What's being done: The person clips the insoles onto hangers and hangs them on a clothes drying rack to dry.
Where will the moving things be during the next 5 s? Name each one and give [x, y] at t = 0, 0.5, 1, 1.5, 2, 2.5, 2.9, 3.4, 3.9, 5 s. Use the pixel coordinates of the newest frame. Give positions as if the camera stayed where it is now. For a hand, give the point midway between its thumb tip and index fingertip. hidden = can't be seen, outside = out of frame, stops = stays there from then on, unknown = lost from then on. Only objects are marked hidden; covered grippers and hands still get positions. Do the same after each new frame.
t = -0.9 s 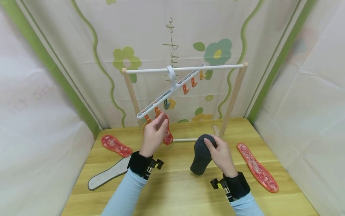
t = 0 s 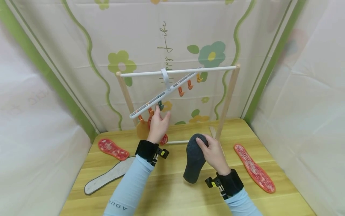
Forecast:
dark gray insole: [195, 158] [192, 157] [185, 155] [182, 146] [178, 141] [175, 139] [174, 138] [174, 138] [173, 137] [173, 131]
white hanger with colored clips: [169, 91] [170, 92] [173, 94] [174, 94] [173, 96] [176, 96] stops
right hand: [197, 140] [193, 140] [186, 135] [184, 127] [175, 126] [173, 124] [173, 123] [172, 121] [171, 118] [173, 118]

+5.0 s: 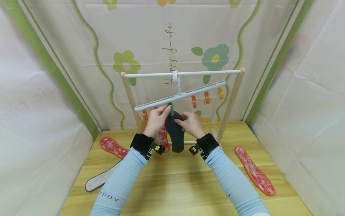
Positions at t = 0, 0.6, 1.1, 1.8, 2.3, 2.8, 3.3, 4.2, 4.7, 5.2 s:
dark gray insole: [175, 131] [176, 129] [175, 126] [173, 125] [173, 123] [174, 123] [175, 120] stops
dark gray insole with white underside: [101, 179] [101, 179] [101, 179] [101, 179] [101, 179] [101, 179] [101, 179] [101, 179] [116, 162] [117, 163]
left hand: [169, 105] [166, 108] [162, 114] [148, 132] [138, 143] [134, 150] [121, 158] [115, 169] [118, 168] [122, 169]
right hand: [176, 119] [177, 118] [178, 119] [179, 119] [180, 121] [183, 123] [192, 134] [200, 166] [207, 174] [208, 175]

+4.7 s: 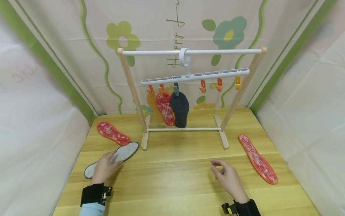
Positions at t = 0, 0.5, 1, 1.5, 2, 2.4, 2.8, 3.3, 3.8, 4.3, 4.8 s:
dark gray insole with white underside: [114, 158] [115, 158] [116, 161] [118, 160] [121, 152] [127, 154] [141, 156] [161, 155] [173, 151] [179, 144] [186, 140]
left hand: [117, 157] [122, 158] [123, 160] [118, 159] [114, 157] [121, 154] [135, 154] [154, 151] [167, 144] [174, 136] [179, 130]
right hand: [212, 166] [213, 167] [213, 167] [214, 167] [215, 167] [215, 166] [215, 155] [218, 120] [207, 90] [204, 80] [198, 83]

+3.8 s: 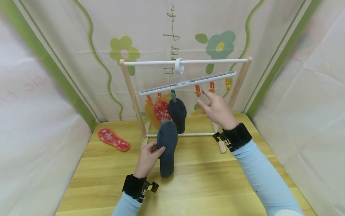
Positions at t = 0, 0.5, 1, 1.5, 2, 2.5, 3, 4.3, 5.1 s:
dark gray insole with white underside: [167, 148] [174, 142] [179, 137] [183, 130] [186, 126] [187, 125] [188, 125] [189, 122] [191, 117]
left hand: [164, 146] [170, 139] [176, 133] [180, 127] [183, 123] [183, 122] [184, 123] [185, 119] [185, 118]
right hand: [200, 95] [197, 86] [191, 89] stops

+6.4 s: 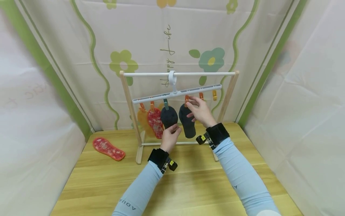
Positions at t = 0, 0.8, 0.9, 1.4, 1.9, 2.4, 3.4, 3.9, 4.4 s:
red patterned insole with gray underside: [256, 177] [256, 177] [256, 177] [256, 177] [256, 177] [256, 177] [256, 177] [235, 175] [235, 174]
left hand: [179, 126] [176, 128] [175, 128] [165, 132] [153, 142] [144, 152] [133, 169] [137, 170] [141, 171]
right hand: [188, 99] [190, 101] [190, 101] [199, 107] [210, 127] [216, 146] [238, 185] [243, 187] [242, 189]

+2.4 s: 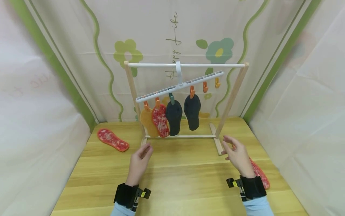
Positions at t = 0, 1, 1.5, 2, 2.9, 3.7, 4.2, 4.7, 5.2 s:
red patterned insole with gray underside: [259, 173] [259, 173] [244, 169] [244, 168] [246, 168] [249, 163] [239, 163] [226, 161] [217, 162]
left hand: [150, 148] [140, 165] [144, 166] [147, 167] [149, 167] [149, 169] [150, 170] [156, 167] [166, 157]
right hand: [224, 140] [248, 180] [253, 181] [251, 183] [261, 185] [266, 166] [254, 158] [240, 152] [227, 150]

